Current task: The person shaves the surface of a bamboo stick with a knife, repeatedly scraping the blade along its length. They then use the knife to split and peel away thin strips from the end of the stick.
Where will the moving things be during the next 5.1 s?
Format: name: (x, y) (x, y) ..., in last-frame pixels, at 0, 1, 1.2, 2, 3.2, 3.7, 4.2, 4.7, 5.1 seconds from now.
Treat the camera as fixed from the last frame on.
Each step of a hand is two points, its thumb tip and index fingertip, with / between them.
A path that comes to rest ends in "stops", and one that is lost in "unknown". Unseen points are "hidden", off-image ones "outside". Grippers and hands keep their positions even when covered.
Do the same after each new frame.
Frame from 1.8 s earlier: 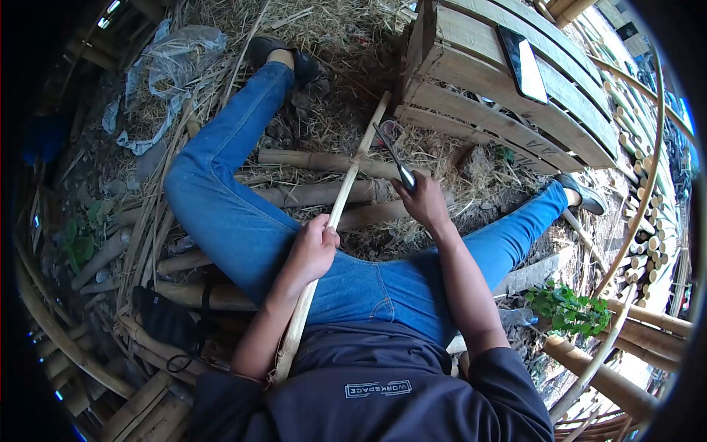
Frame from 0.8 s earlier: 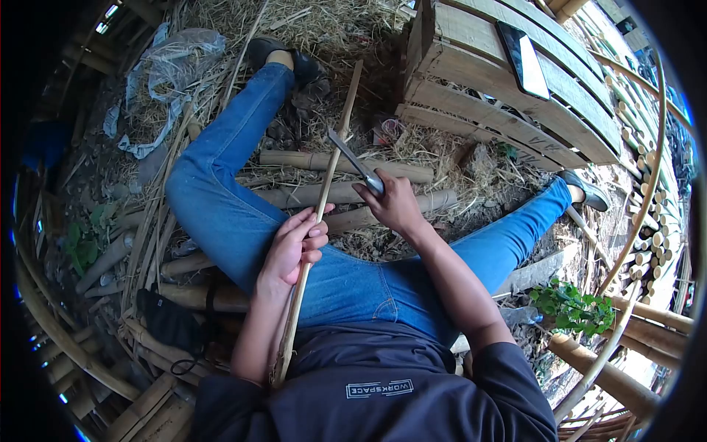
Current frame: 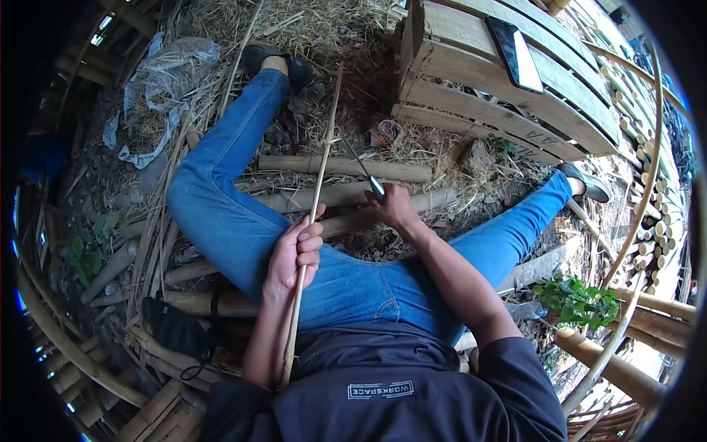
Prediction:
bamboo stick: (314, 210) (325, 215) (328, 214) (330, 217) (323, 218) (332, 216) stops
metal-handled knife: (370, 179) (348, 177) (368, 172) (376, 168) (397, 162) (382, 177) (377, 178) (358, 215) (364, 192)
left hand: (306, 219)/(323, 208) (316, 221)/(332, 210) (323, 226)/(338, 215) (323, 227)/(339, 214) (313, 225)/(332, 213) (331, 223)/(344, 216) (330, 226)/(343, 226) stops
right hand: (367, 193)/(379, 196) (362, 193)/(366, 192) (378, 190)/(378, 187) (384, 186)/(389, 183) (398, 175)/(404, 178) (378, 192)/(393, 192) (389, 193)/(390, 189) (376, 215)/(379, 214) (381, 201)/(382, 198)

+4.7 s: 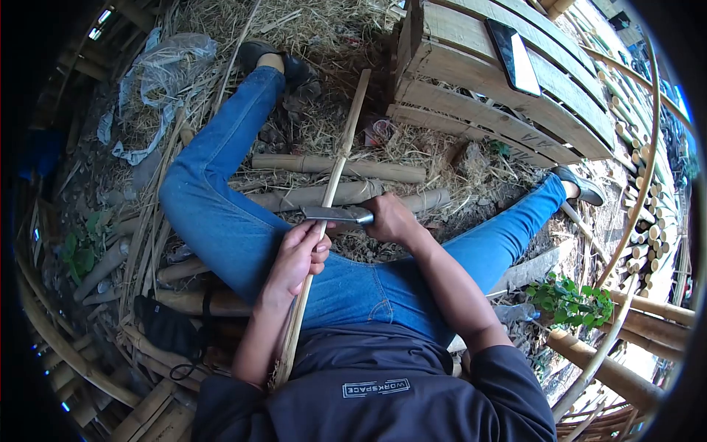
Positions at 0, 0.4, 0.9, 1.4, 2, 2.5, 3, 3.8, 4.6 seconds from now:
bamboo stick: (323, 223) (325, 221) (328, 211) (320, 200) (317, 185) (322, 207) (314, 211) (315, 223) (321, 227)
metal-handled knife: (351, 215) (358, 193) (373, 176) (382, 177) (390, 171) (392, 171) (385, 172) (376, 182) (371, 191)
left hand: (320, 226)/(333, 228) (325, 225)/(336, 227) (320, 222)/(330, 212) (317, 222)/(326, 215) (319, 200)/(322, 201) (334, 211)/(328, 183) (331, 191)/(325, 158) (327, 200)/(335, 208) (334, 218)/(328, 213)
right hand: (369, 216)/(372, 214) (375, 201)/(376, 199) (386, 189)/(388, 185) (393, 187)/(395, 183) (388, 179)/(399, 181) (384, 178)/(395, 180) (380, 180)/(393, 183) (384, 192)/(390, 187) (390, 199)/(389, 194)

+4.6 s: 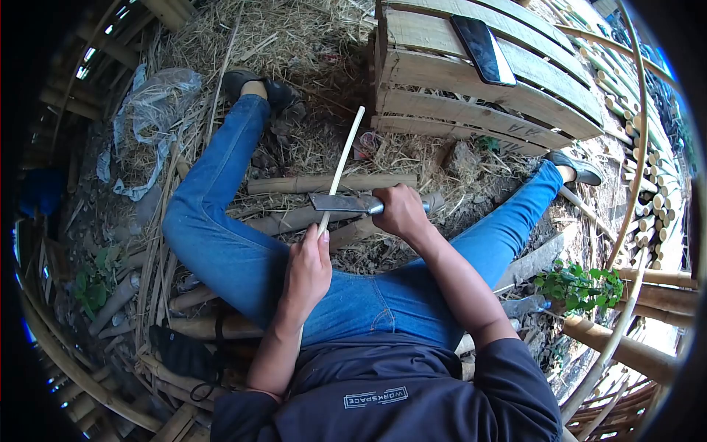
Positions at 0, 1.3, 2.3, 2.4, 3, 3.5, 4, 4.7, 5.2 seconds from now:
metal-handled knife: (361, 204) (352, 211) (367, 181) (353, 193) (353, 212) (355, 209) (375, 178) (357, 207) (383, 169)
left hand: (326, 235)/(320, 231) (324, 226)/(321, 229) (323, 234)/(324, 240) (320, 230)/(324, 238) (324, 230)/(319, 235) (324, 232)/(326, 241) (325, 231)/(328, 243) (325, 233)/(324, 235) (328, 245)/(323, 246)
right hand: (380, 210)/(379, 205) (369, 216)/(368, 213) (375, 201)/(383, 197) (362, 210)/(373, 200) (367, 219)/(373, 216) (377, 211)/(376, 207) (390, 190)/(394, 188) (377, 209)/(375, 206) (396, 180)/(396, 176)

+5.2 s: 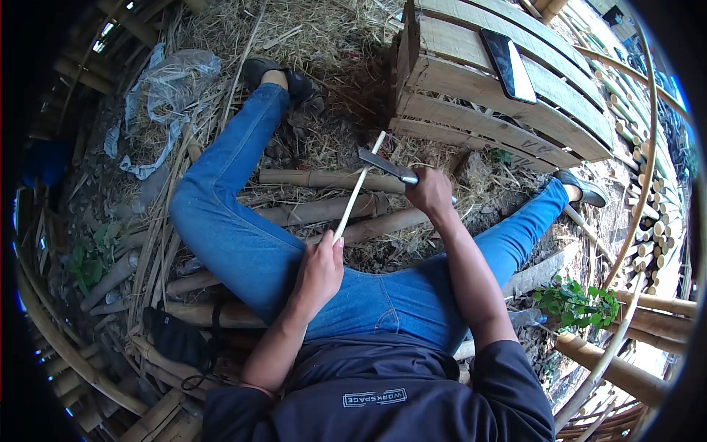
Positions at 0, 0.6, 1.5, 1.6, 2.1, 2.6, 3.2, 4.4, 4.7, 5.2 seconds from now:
bamboo stick: (331, 250) (327, 245) (329, 241) (326, 242) (328, 247) (326, 243) (334, 250) (319, 230) (320, 236) (315, 230)
metal-handled knife: (399, 171) (373, 200) (371, 205) (360, 210) (392, 169) (363, 209) (400, 175) (388, 182) (368, 177) (289, 165)
left hand: (341, 241)/(335, 242) (338, 229)/(338, 234) (340, 226)/(338, 231) (339, 227)/(337, 231) (339, 238)/(333, 240) (339, 228)/(336, 234) (344, 239)/(339, 243) (356, 239)/(342, 216) (351, 234)/(339, 202) (316, 215)/(321, 210)
right hand: (412, 183)/(411, 179) (390, 208)/(391, 204) (386, 210)/(387, 207) (380, 217)/(381, 212) (405, 183)/(405, 182) (383, 216)/(382, 211) (413, 188)/(414, 185) (364, 171)/(345, 193) (334, 190)/(326, 197) (327, 265)/(322, 254)

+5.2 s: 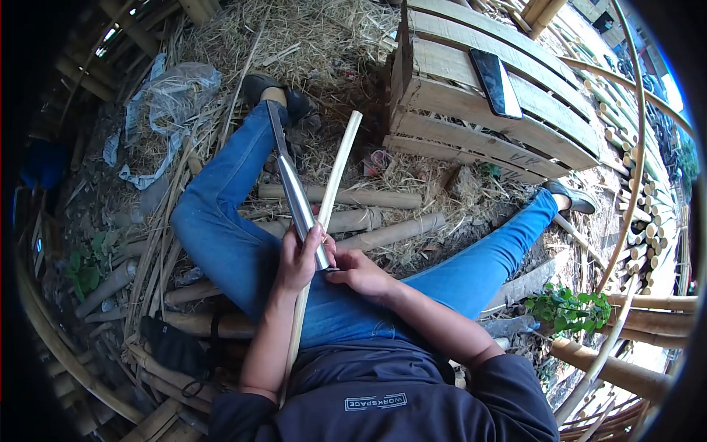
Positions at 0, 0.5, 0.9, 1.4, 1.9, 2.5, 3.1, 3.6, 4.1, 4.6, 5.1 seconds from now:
bamboo stick: (315, 241) (320, 241) (324, 243) (327, 247) (329, 247) (339, 245) (335, 247) (327, 243) (332, 241) (328, 238) (335, 244)
metal-handled knife: (291, 180) (280, 185) (269, 184) (260, 185) (261, 183) (301, 196) (289, 193) (275, 165) (245, 162) (301, 176) (305, 202)
left hand: (316, 227)/(320, 222) (310, 219)/(320, 223) (294, 214)/(304, 213) (288, 215)/(298, 211) (292, 218)/(297, 216) (305, 246)/(310, 246) (299, 240)/(299, 243) (291, 235)/(290, 195) (280, 200)/(275, 181) (307, 191)/(291, 192) (289, 208)/(281, 199)
right hand: (326, 275)/(321, 264) (308, 279)/(311, 266) (312, 275)/(307, 263) (325, 260)/(315, 264) (326, 263)/(313, 259) (335, 270)/(322, 258) (333, 266)/(319, 253) (324, 255)/(312, 252) (320, 251)/(315, 254) (315, 239)/(303, 258) (310, 240)/(325, 272)

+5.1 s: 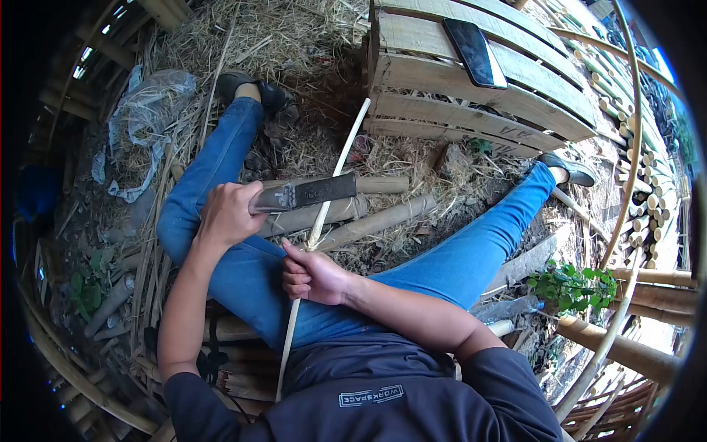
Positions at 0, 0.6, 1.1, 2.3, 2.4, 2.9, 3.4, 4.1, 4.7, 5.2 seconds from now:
metal-handled knife: (278, 199) (283, 208) (285, 171) (296, 192) (287, 208) (291, 218) (297, 189) (281, 220) (284, 168) (285, 164)
left hand: (263, 207)/(254, 199) (257, 214)/(256, 203) (268, 181)/(262, 174) (277, 204)/(273, 190) (276, 211)/(271, 198) (273, 219)/(270, 214) (271, 177)/(271, 178) (264, 211)/(263, 207) (267, 155)/(264, 159) (266, 160)/(263, 153)
right hand: (287, 238)/(305, 270) (283, 254)/(307, 274) (281, 261)/(308, 279) (282, 260)/(307, 279) (278, 261)/(304, 280) (279, 264)/(305, 280) (279, 268)/(306, 282) (276, 264)/(303, 283) stops

